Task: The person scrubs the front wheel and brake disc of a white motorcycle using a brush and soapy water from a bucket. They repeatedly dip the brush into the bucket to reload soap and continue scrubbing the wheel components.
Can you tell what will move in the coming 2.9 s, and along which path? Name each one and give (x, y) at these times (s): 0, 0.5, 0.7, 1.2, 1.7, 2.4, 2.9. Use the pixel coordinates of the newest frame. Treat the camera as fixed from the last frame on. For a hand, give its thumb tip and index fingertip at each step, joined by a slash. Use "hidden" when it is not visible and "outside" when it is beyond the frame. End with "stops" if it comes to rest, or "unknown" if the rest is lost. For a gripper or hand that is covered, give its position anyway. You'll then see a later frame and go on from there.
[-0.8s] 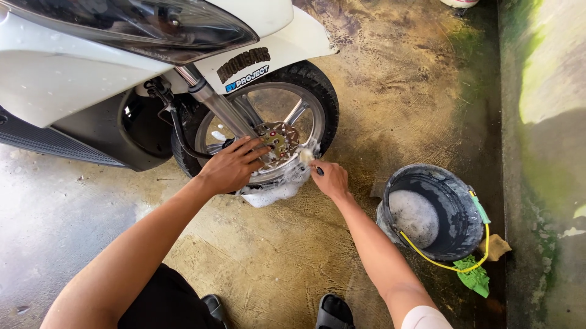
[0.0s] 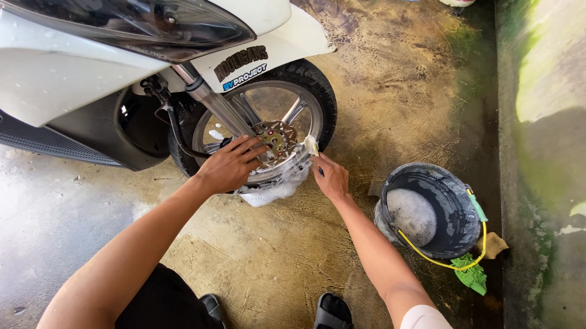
small scrub brush with pale bristles and dark handle: (315, 154) (316, 152) (318, 162) (323, 165) (326, 166) (326, 164) (313, 171)
right hand: (316, 164)/(310, 160) (318, 164)/(312, 158) (322, 169)/(317, 165) (326, 173)/(319, 169) (329, 177)/(323, 173) (329, 176)/(323, 170) (312, 182)/(307, 179)

